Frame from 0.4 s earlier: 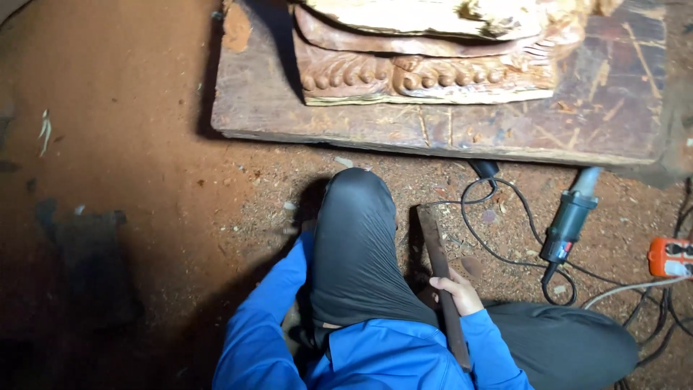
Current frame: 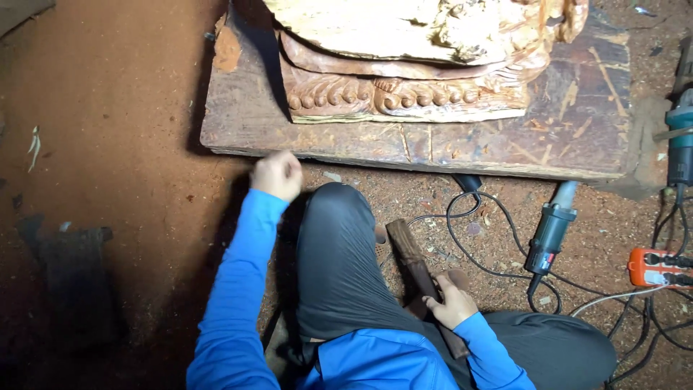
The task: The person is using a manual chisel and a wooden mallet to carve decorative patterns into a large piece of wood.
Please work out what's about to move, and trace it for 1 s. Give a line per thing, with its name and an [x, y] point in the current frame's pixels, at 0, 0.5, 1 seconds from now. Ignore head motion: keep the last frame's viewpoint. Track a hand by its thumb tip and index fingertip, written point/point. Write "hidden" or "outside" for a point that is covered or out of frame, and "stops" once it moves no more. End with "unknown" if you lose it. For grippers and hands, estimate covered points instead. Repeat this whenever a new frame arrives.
dark wooden mallet: [426, 286] [425, 291] [436, 299]
left hand: [290, 169]/[292, 172] [287, 216]/[287, 207] [277, 219]/[284, 214]

